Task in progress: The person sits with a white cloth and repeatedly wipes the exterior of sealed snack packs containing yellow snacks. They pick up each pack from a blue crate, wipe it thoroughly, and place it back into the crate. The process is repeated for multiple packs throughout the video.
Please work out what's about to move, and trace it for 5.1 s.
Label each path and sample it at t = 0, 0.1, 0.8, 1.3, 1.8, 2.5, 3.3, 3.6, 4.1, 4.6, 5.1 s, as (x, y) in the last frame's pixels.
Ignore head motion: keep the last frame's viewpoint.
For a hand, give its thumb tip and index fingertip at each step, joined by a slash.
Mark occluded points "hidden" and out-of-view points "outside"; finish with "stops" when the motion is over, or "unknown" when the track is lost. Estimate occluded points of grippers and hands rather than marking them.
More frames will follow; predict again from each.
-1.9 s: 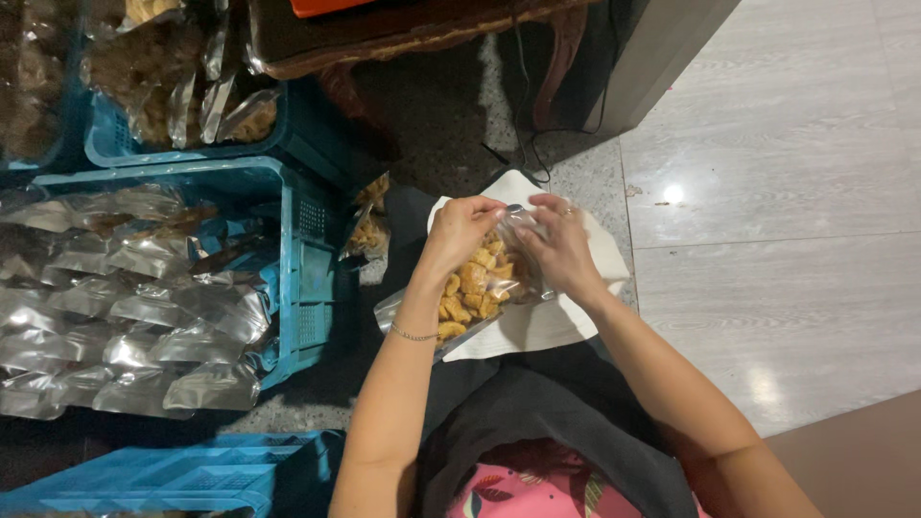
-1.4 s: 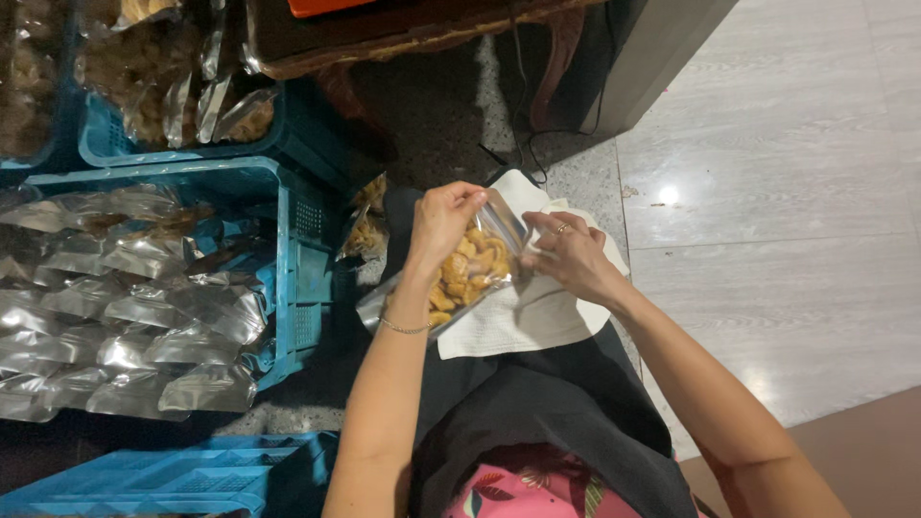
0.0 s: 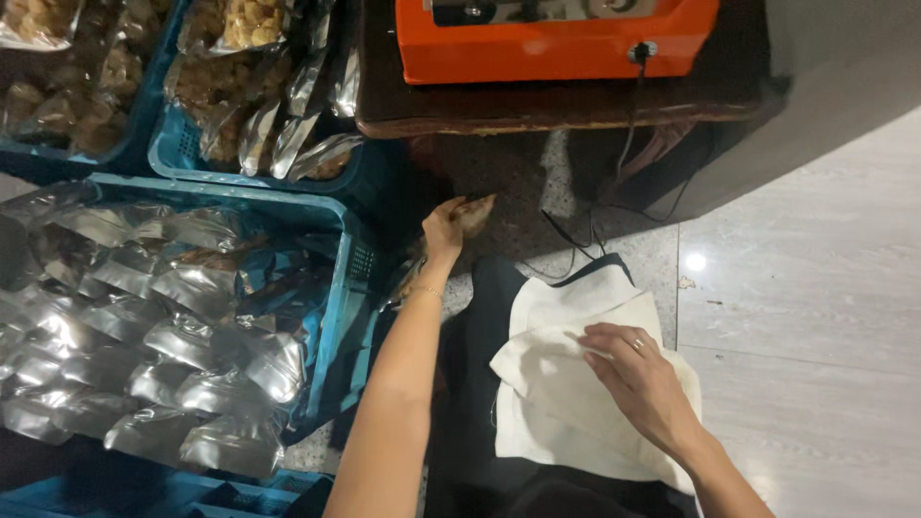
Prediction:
white wiping cloth: (593, 381) (588, 376) (570, 381) (605, 362) (663, 372) (630, 325) (635, 330) (672, 336) (648, 331) (619, 344) (662, 336)
silver-backed pack of yellow snacks: hidden hidden (192, 226) (242, 232) (557, 340) (542, 370) (541, 354) (569, 337) (576, 338) (585, 315) (563, 343)
left hand: (451, 215)/(458, 196) (446, 215)/(452, 195) (162, 200)/(162, 220) (204, 262)/(193, 260) (509, 356)/(515, 353) (526, 335)/(538, 332) (521, 348)/(533, 340) (520, 347)/(535, 336) (537, 347)/(542, 347) (530, 410)/(537, 397) (495, 409)/(514, 387)
right hand: (590, 363)/(586, 344) (592, 361)/(587, 345) (582, 379)/(575, 359) (564, 403)/(561, 373) (666, 374)/(644, 327) (563, 369)/(554, 346) (594, 327)/(588, 315) (716, 312)/(686, 289) (668, 277)/(656, 272) (569, 401)/(540, 367) (654, 294)/(647, 280)

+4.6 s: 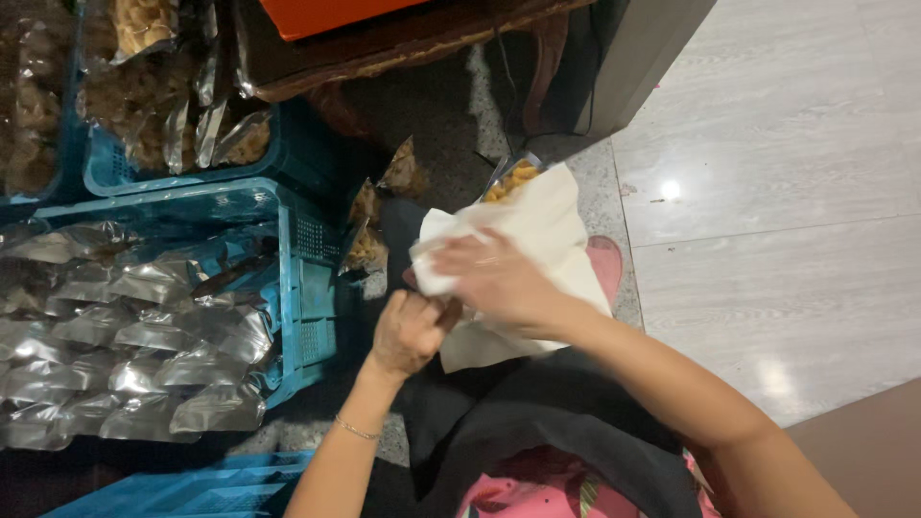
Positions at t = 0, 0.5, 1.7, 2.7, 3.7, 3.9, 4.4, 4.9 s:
white wiping cloth: (518, 242) (564, 231) (589, 220) (561, 252) (557, 254) (569, 263) (563, 262) (587, 249)
silver-backed pack of yellow snacks: (482, 223) (475, 257) (488, 276) (485, 288) (484, 286) (479, 281) stops
left hand: (451, 319)/(456, 306) (428, 330)/(439, 306) (495, 201)/(495, 201) (505, 215)/(504, 206) (505, 207)/(501, 205) (494, 206)/(492, 202) (493, 204)/(493, 196) (535, 208)/(497, 190)
right hand: (485, 303)/(453, 279) (548, 194)/(541, 184) (576, 212)/(566, 205) (529, 236)/(525, 227) (530, 236)/(527, 239) (549, 268)/(547, 266) (534, 252)/(547, 258) (594, 225)/(589, 205)

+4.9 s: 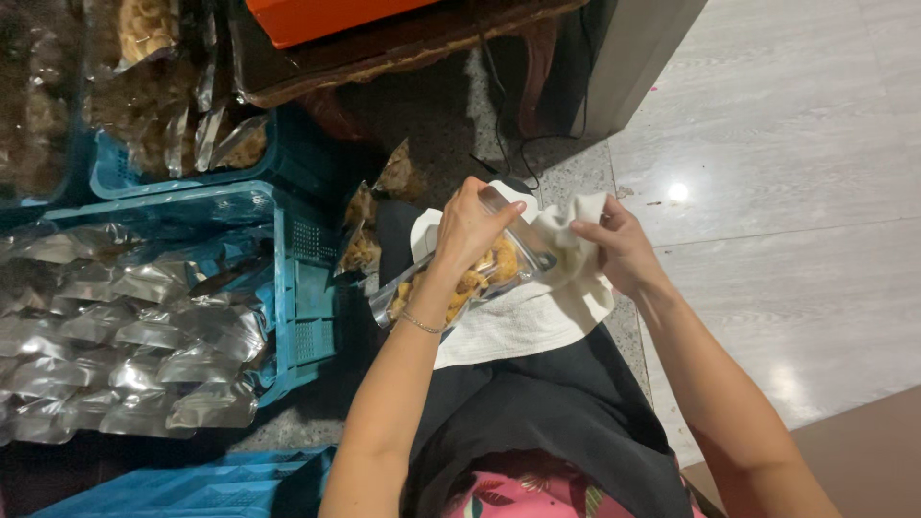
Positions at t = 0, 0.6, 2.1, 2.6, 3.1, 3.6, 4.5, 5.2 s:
white wiping cloth: (576, 248) (571, 245) (561, 244) (547, 248) (563, 256) (517, 262) (498, 269) (498, 269)
silver-backed pack of yellow snacks: (469, 276) (474, 270) (466, 287) (464, 279) (462, 274) (329, 223) (427, 172) (432, 168)
left hand: (522, 207)/(485, 190) (514, 209)/(499, 203) (482, 204)/(481, 201) (480, 195)/(476, 195) (478, 197)/(477, 197) (272, 188)/(276, 179) (407, 172)/(401, 150) (154, 267)/(169, 281)
right hand: (582, 223)/(578, 204) (557, 225)/(555, 213) (504, 228)/(509, 223) (495, 227)/(494, 221) (531, 255)/(541, 241) (461, 316)/(455, 280) (450, 240)/(440, 208) (507, 285)/(496, 260)

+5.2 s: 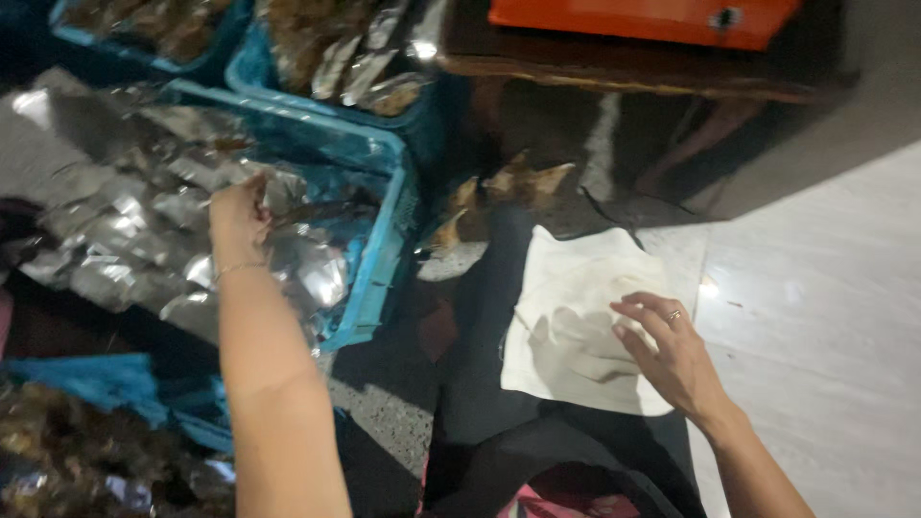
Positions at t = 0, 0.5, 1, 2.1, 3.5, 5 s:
white wiping cloth: (604, 317) (613, 294) (651, 280) (702, 309) (685, 279) (655, 300)
silver-backed pack of yellow snacks: (273, 194) (457, 179) (566, 304) (611, 286) (584, 293) (573, 314)
left hand: (257, 172)/(264, 190) (372, 216)/(373, 210) (544, 303)/(553, 296) (557, 288)/(562, 288) (519, 328)/(539, 316) (616, 245)/(617, 237)
right hand: (614, 337)/(614, 309) (659, 341)/(651, 308) (598, 331)/(607, 289) (733, 263)/(726, 252) (634, 262)/(634, 243) (637, 267)/(634, 262)

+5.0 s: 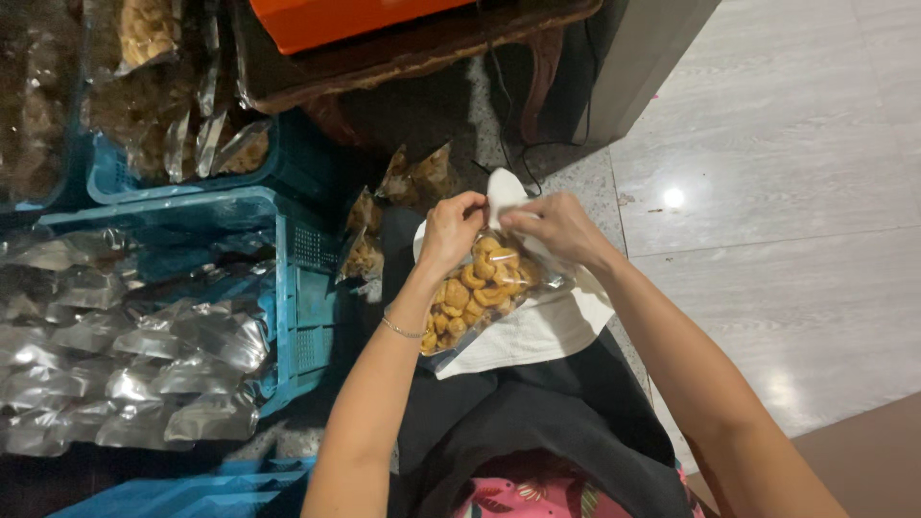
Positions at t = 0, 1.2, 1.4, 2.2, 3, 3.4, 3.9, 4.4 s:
white wiping cloth: (544, 245) (604, 247) (601, 244) (581, 237) (553, 244) (564, 258) (542, 256) (510, 276)
silver-backed pack of yellow snacks: (475, 288) (476, 282) (478, 278) (479, 272) (473, 279) (473, 275) (409, 283) (410, 206)
left hand: (486, 209)/(487, 202) (532, 209)/(491, 194) (528, 213)/(492, 195) (515, 217)/(514, 205) (497, 207)/(496, 201) (494, 204)/(492, 200) (373, 223)/(378, 210) (372, 205)/(376, 192)
right hand: (509, 223)/(511, 219) (664, 217)/(623, 211) (663, 196)/(617, 198) (587, 212)/(571, 205) (509, 229)/(509, 216) (540, 280)/(544, 261) (496, 331)/(489, 295) (460, 266)/(455, 216)

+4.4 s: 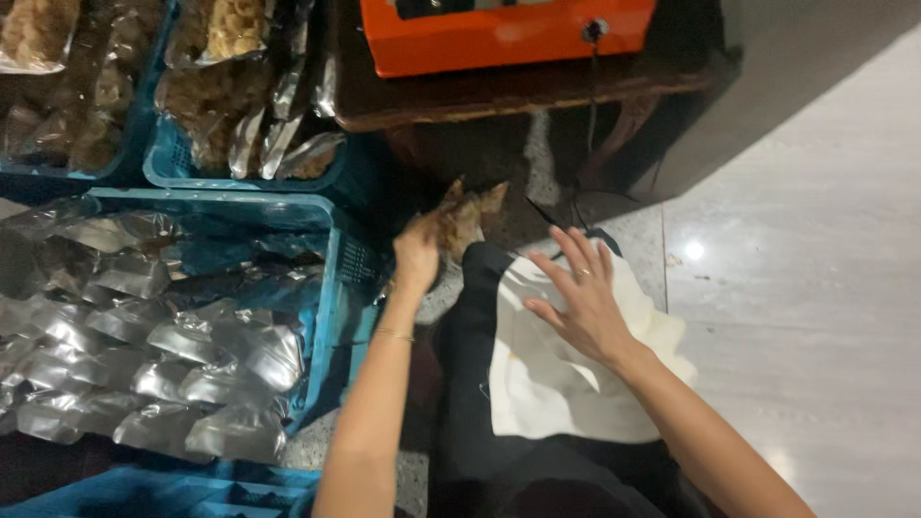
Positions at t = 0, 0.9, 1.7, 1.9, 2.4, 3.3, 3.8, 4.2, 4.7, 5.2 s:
white wiping cloth: (590, 338) (590, 338) (552, 306) (571, 301) (598, 282) (648, 270) (640, 282) (693, 312) (624, 287) (614, 309)
silver-backed pack of yellow snacks: (458, 226) (438, 211) stops
silver-backed pack of yellow snacks: hidden (125, 259) (243, 285) (422, 254) (517, 315) (543, 295) (553, 290) (546, 319) (546, 323) (522, 344)
left hand: (432, 225)/(437, 212) (111, 258)/(100, 271) (210, 294)/(213, 287) (392, 294)/(392, 278) (468, 341)/(479, 325) (500, 331)/(490, 329) (493, 320)/(493, 325) (500, 343)/(505, 328) (493, 341)/(494, 341) (491, 348)/(497, 344)
right hand: (526, 307)/(531, 256) (386, 310)/(369, 259) (520, 345)/(521, 305) (608, 311)/(598, 295) (575, 340)/(572, 304) (679, 298)/(633, 265) (657, 243)/(655, 243) (766, 324)/(696, 291) (629, 270)/(619, 266) (532, 331)/(529, 301)

